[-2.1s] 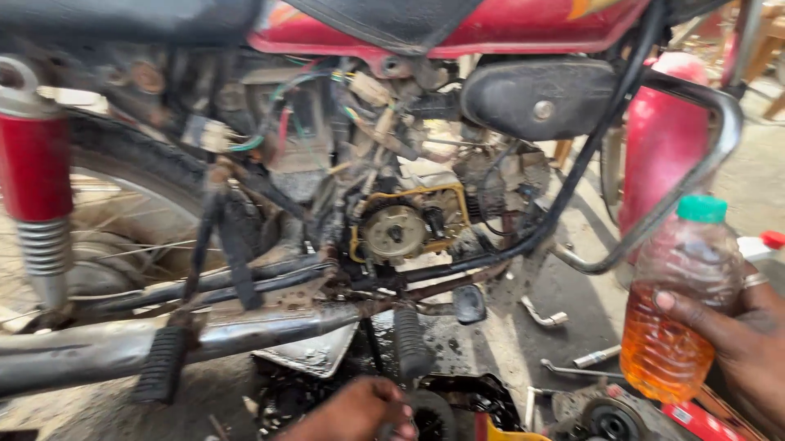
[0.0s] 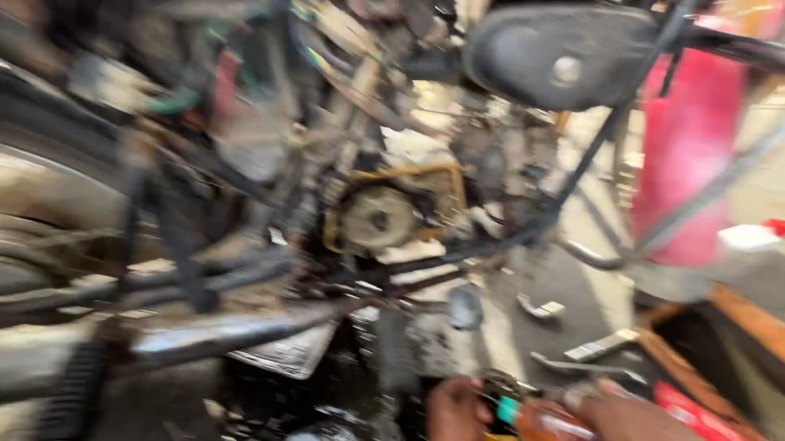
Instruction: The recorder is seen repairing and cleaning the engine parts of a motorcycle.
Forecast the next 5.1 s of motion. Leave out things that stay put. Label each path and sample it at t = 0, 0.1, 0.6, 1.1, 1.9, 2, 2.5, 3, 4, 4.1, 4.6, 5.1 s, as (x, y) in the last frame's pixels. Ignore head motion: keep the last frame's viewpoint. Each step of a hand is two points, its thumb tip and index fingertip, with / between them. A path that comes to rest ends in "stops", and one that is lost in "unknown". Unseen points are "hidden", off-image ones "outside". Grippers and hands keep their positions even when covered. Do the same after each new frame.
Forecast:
plastic bottle of orange liquid with green cap: (558, 423) outside outside outside outside outside outside outside outside outside outside outside
bunch of ring-shaped clutch plates: (493, 394) (537, 429) (561, 428) (573, 440) (574, 418) (573, 438) (562, 433) (561, 416) (572, 418) (574, 426) (561, 420) (565, 399)
left hand: (468, 403)/(470, 414) (522, 402)/(525, 417) (557, 403)/(563, 409) (564, 403)/(568, 419) (552, 396)/(560, 405) (553, 390)/(559, 411) (549, 392)/(549, 409) (552, 397)/(549, 394) (548, 395)/(559, 407) (551, 394)/(558, 408) (537, 387)/(539, 394) (545, 398)/(545, 376)
right hand: (582, 418)/(568, 407) outside outside outside outside outside outside outside outside/(670, 426) outside/(672, 428) outside/(680, 430) outside

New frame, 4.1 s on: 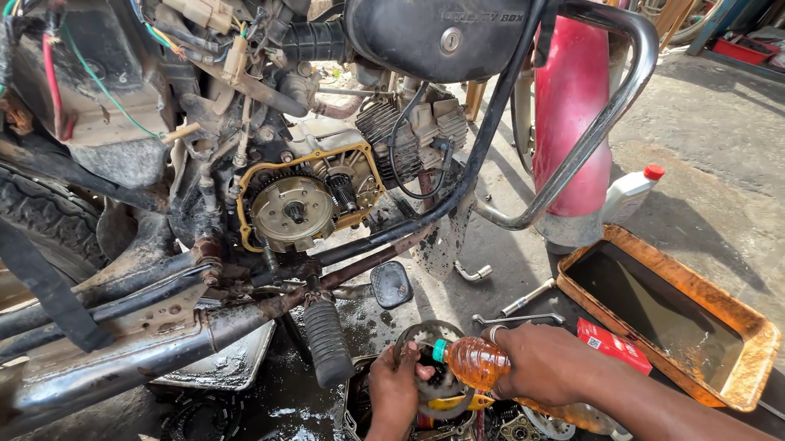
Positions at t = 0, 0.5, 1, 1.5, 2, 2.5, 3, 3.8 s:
plastic bottle of orange liquid with green cap: (513, 377) (520, 378) (524, 373) (520, 373) (521, 383) (530, 344) (534, 350) (536, 342)
bunch of ring-shaped clutch plates: (435, 365) (425, 363) (425, 345) (424, 341) (415, 329) (422, 337) stops
left hand: (413, 344)/(422, 354) (402, 341)/(406, 347) (408, 349)/(407, 329) (405, 350)/(405, 329) (395, 333)/(387, 313) (403, 339)/(404, 320) (402, 335)/(401, 315) (406, 336)/(408, 315)
right hand: (498, 395)/(498, 343) (503, 396)/(503, 342) (506, 389)/(512, 350) (504, 390)/(510, 350) (515, 402)/(514, 361) (526, 360)/(531, 324) (527, 370)/(532, 333) (531, 360)/(537, 325)

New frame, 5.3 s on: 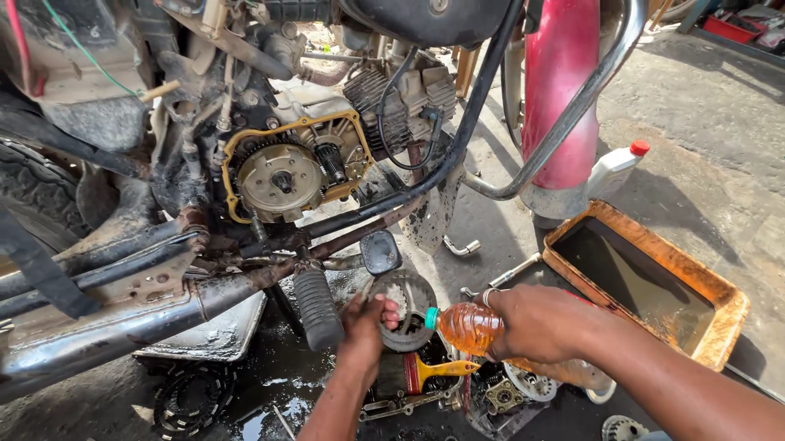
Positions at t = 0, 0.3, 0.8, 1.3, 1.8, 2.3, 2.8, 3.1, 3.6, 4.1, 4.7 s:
plastic bottle of orange liquid with green cap: (509, 343) (503, 337) (513, 336) (536, 339) (514, 312) (517, 298) (534, 335) (522, 338) (515, 337) (533, 326) (535, 341)
bunch of ring-shaped clutch plates: (402, 310) (408, 320) (413, 323) (439, 341) (457, 306) (455, 294) (416, 303) stops
left hand: (379, 298)/(387, 292) (400, 302)/(398, 295) (410, 326)/(410, 304) (415, 285)/(422, 305) (444, 306)/(441, 288) (445, 305)/(454, 295) (396, 302)/(401, 294) (395, 302)/(399, 293) (397, 301)/(400, 289) (401, 301)/(405, 290) (394, 297)/(396, 287)
right hand: (493, 356)/(507, 321) (490, 354)/(501, 316) (493, 349)/(495, 308) (533, 326)/(472, 290) (513, 289)/(471, 281) (511, 281)/(491, 263) (507, 341)/(497, 283) (502, 349)/(512, 311) (498, 350)/(507, 308) (519, 336)/(528, 302) (523, 354)/(525, 315)

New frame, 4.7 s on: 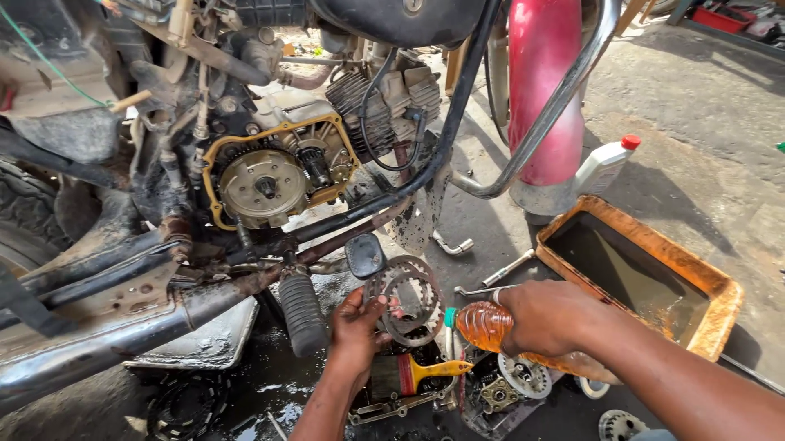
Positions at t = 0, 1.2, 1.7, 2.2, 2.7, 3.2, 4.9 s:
plastic bottle of orange liquid with green cap: (521, 339) (515, 317) (515, 316) (531, 334) (543, 277) (583, 233) outside
bunch of ring-shaped clutch plates: (406, 303) (411, 307) (417, 323) (407, 335) (363, 333) (309, 331) (293, 326)
left hand: (382, 301)/(384, 290) (392, 302)/(396, 290) (403, 315)/(409, 305) (414, 325)/(408, 315) (349, 426)/(369, 400) (305, 319)/(309, 295) unknown
right hand: (509, 353)/(512, 314) (514, 332)/(513, 301) (519, 322)/(517, 303) (512, 342)/(493, 310) (533, 282)/(524, 233) (580, 245)/(577, 204) outside

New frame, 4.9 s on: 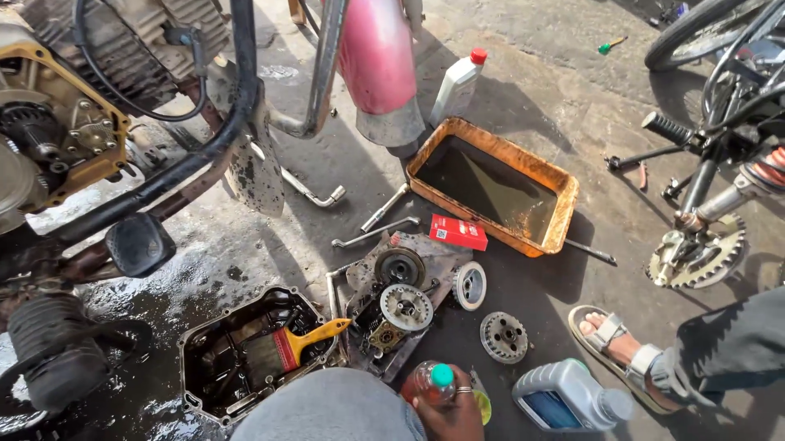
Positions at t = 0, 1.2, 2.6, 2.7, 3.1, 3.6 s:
dirty grey rag: hidden (655, 238) outside outside (158, 242) outside
right hand: (417, 402)/(441, 367) (659, 287)/(640, 219) outside outside (146, 228)/(131, 217) (107, 292)/(106, 237)

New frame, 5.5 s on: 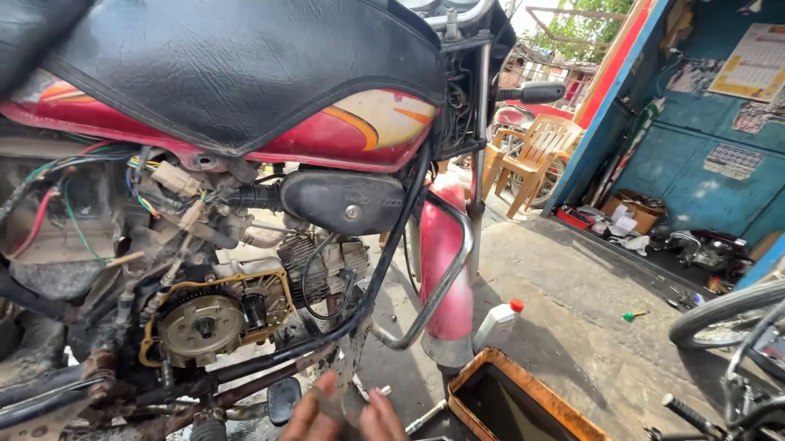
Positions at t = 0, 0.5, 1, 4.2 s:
small red cardboard box: outside outside outside (288, 427)
dirty grey rag: (340, 410) (408, 399) (429, 414) hidden
right hand: (354, 429)/(362, 405) (410, 400)/(400, 389) (429, 425)/(422, 391) outside/(322, 368)

